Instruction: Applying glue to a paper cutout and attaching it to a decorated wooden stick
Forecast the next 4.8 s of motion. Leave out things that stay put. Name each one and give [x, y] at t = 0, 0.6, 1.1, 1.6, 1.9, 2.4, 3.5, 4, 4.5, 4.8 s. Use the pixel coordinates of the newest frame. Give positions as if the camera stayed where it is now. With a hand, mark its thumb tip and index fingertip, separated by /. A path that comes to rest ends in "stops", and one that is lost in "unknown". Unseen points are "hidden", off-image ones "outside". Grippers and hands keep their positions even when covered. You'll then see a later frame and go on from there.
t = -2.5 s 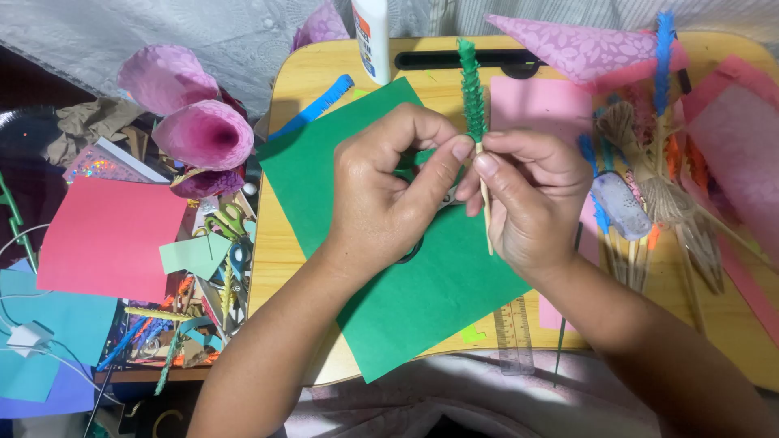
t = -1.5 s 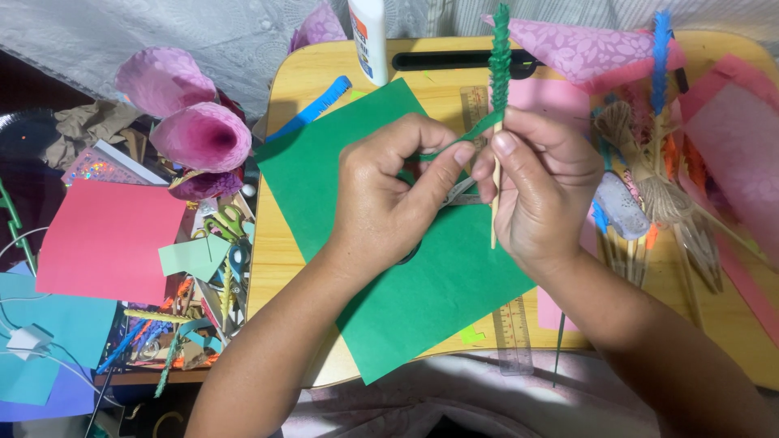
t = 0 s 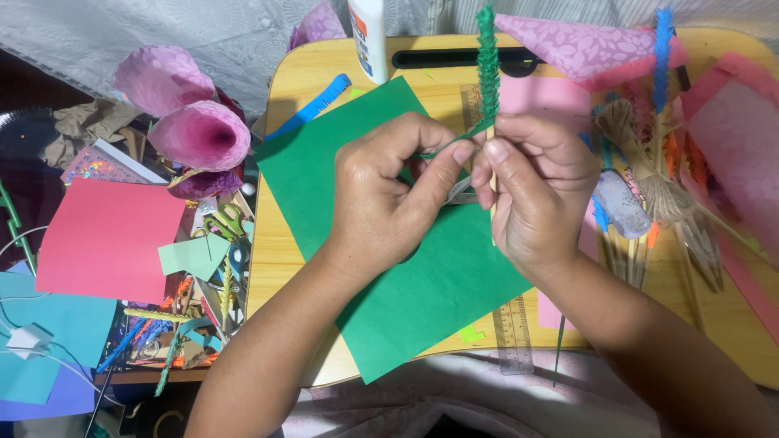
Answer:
wooden stick wrapped with green fringed paper: [491, 124] [487, 125] [486, 125] [484, 127] [475, 133] [474, 136] [495, 119] [493, 121] [487, 123] [486, 127]
left hand: [466, 145]/[454, 167] [466, 145]/[455, 168] [464, 144]/[453, 163] [460, 145]/[454, 164] [468, 152]/[452, 130] [461, 142]/[453, 157] stops
right hand: [494, 148]/[499, 128] [489, 152]/[497, 129] [489, 146]/[500, 132] [479, 151]/[496, 135] [477, 154]/[486, 138] [472, 159]/[487, 144] [497, 144]/[507, 131] [489, 150]/[506, 130] [489, 153]/[500, 127] [491, 155]/[497, 133]

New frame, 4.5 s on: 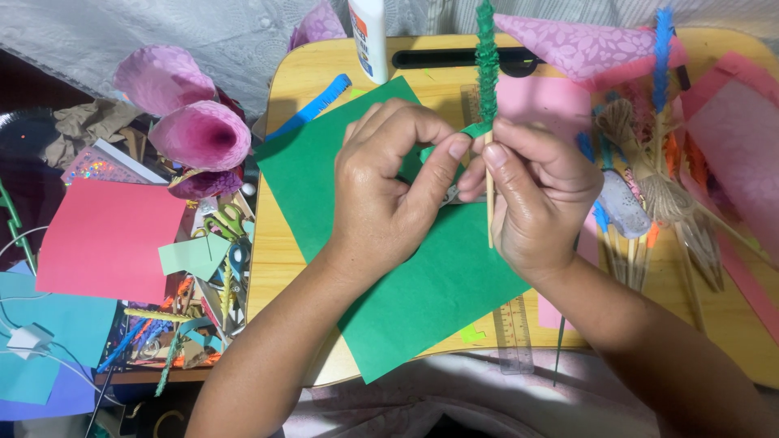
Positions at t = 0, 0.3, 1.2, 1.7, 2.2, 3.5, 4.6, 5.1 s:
wooden stick wrapped with green fringed paper: [488, 123] [487, 126] [480, 128] [476, 132] [492, 116] [496, 117] [490, 120] [486, 123]
left hand: [463, 138]/[448, 157] [462, 138]/[448, 155] [464, 139]/[450, 160] [466, 139]/[448, 158] [477, 152]/[460, 144] [463, 144]/[455, 166] stops
right hand: [490, 153]/[500, 127] [491, 155]/[497, 133] [484, 150]/[494, 131] [474, 159]/[487, 139] [492, 140]/[498, 126] [491, 146]/[506, 122] [493, 150]/[504, 135] [483, 154]/[508, 137]

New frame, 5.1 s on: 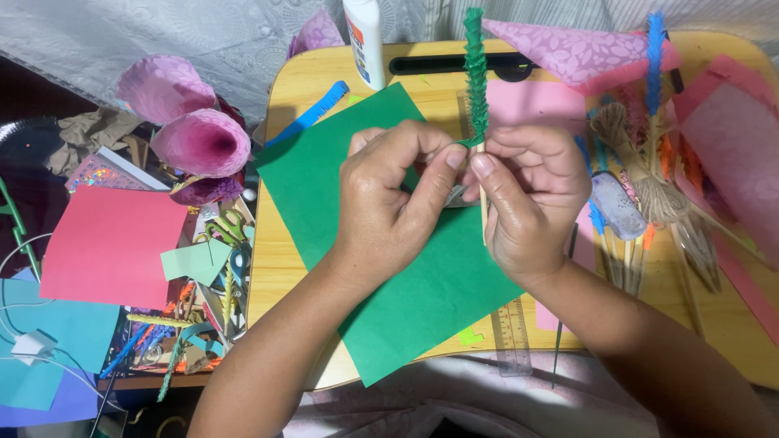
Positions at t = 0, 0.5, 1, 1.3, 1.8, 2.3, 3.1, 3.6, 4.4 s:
wooden stick wrapped with green fringed paper: [480, 129] [478, 131] [472, 133] [470, 134] [479, 126] [488, 113] [491, 107] [504, 101] [497, 106]
white glue bottle with orange tip: [364, 38] [364, 38] [364, 38] [364, 38] [364, 38] [364, 38] [362, 17] [379, 29] [347, 43]
left hand: [458, 149]/[454, 174] [458, 151]/[454, 175] [435, 154]/[453, 148] [436, 160]/[464, 150] [395, 115]/[396, 88] [362, 57]/[295, 7] [379, 52]/[361, 47] [389, 81]/[341, 59] [341, 25]/[337, 19]
right hand: [478, 159]/[502, 143] [478, 158]/[491, 145] [472, 161]/[480, 143] [474, 160]/[479, 143] [490, 152]/[492, 126] [493, 136]/[499, 112] [501, 125]/[503, 102] [500, 117]/[517, 94] [504, 105]/[510, 102]

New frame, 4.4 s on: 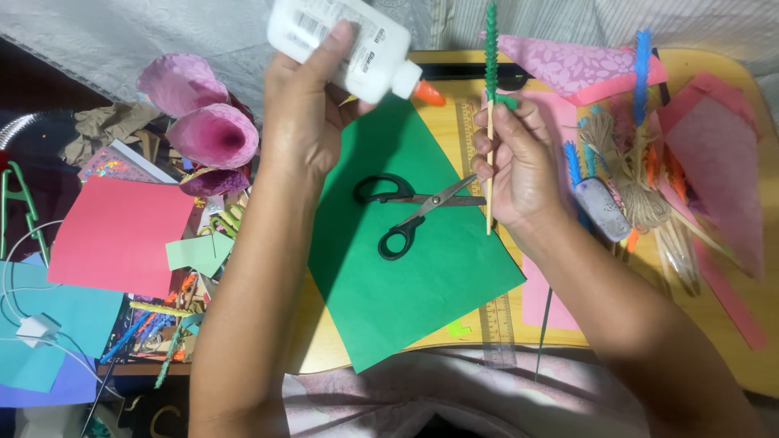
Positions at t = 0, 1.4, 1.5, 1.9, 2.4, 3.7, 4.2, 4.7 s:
wooden stick wrapped with green fringed paper: [491, 111] [476, 126] stops
white glue bottle with orange tip: [344, 43] [387, 62] [386, 62] [390, 62] [398, 65] [410, 69] [415, 71] [362, 27]
left hand: [346, 30]/[343, 25] [413, 68]/[398, 60] [413, 68]/[398, 63] [417, 69]/[400, 61] [426, 72]/[408, 64] [440, 82]/[421, 73] [444, 86]/[428, 77] [383, 38]/[364, 19]
right hand: [497, 110]/[502, 108] [504, 111]/[479, 120] [504, 111]/[480, 119] [503, 111]/[478, 117] [499, 113]/[479, 113] [483, 134]/[486, 114] [482, 133]/[492, 131] [485, 133]/[493, 119]

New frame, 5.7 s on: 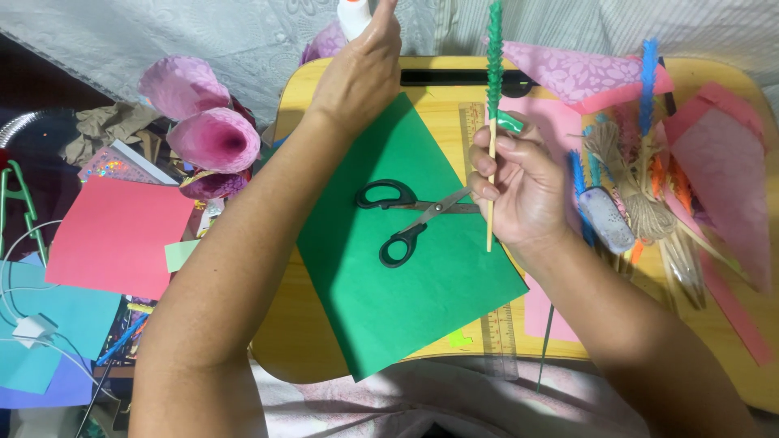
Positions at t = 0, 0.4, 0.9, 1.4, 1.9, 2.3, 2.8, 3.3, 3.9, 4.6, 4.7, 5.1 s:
wooden stick wrapped with green fringed paper: [493, 124] [497, 123] [504, 117] [519, 107] [500, 114] [495, 113] [493, 113] [496, 116] [490, 116] [490, 115] [489, 112] [452, 121]
white glue bottle with orange tip: [357, 27] [356, 35] [359, 55] stops
left hand: [381, 74]/[376, 49] [410, 72]/[404, 92] [494, 161]/[465, 177] [503, 196]/[496, 199] [491, 181]/[492, 194] [492, 177]/[476, 196] [486, 178]/[469, 197] [486, 180]/[471, 195] [483, 180]/[475, 190] [487, 186]/[455, 198] [482, 190]/[460, 190] [454, 144]/[441, 151]
right hand: [497, 146]/[495, 131] [501, 144]/[498, 129] [508, 134]/[515, 116] [516, 120]/[522, 107] [514, 124]/[508, 102] [525, 133]/[503, 108] [501, 139]/[501, 109] [504, 135]/[503, 102] [507, 134]/[504, 112] [481, 147]/[495, 113] [481, 142]/[493, 112] [464, 155]/[466, 138]

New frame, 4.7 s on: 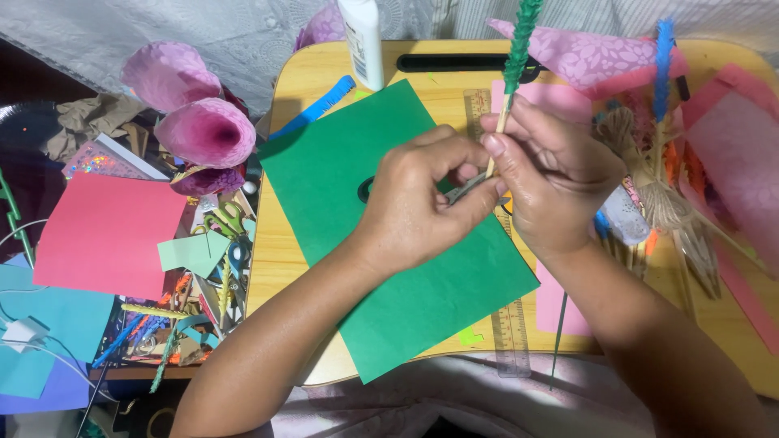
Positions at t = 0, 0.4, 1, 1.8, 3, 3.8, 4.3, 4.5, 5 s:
wooden stick wrapped with green fringed paper: [506, 100] [468, 110] [467, 110] [475, 113] [475, 112] [476, 115] [476, 119] stops
left hand: [500, 184]/[476, 185] [475, 136]/[460, 143] [454, 130]/[447, 152] [455, 133]/[445, 154] [460, 135]/[447, 155] [457, 134]/[447, 153] [458, 135]/[450, 152] [466, 133]/[452, 137] [465, 136]/[444, 113]
right hand: [495, 132]/[508, 100] [477, 146]/[480, 128] [472, 158]/[490, 141] [469, 166]/[489, 142] [475, 155]/[484, 142] [474, 167]/[491, 141] [472, 170]/[494, 138] [473, 172]/[493, 137] [473, 173]/[485, 132]

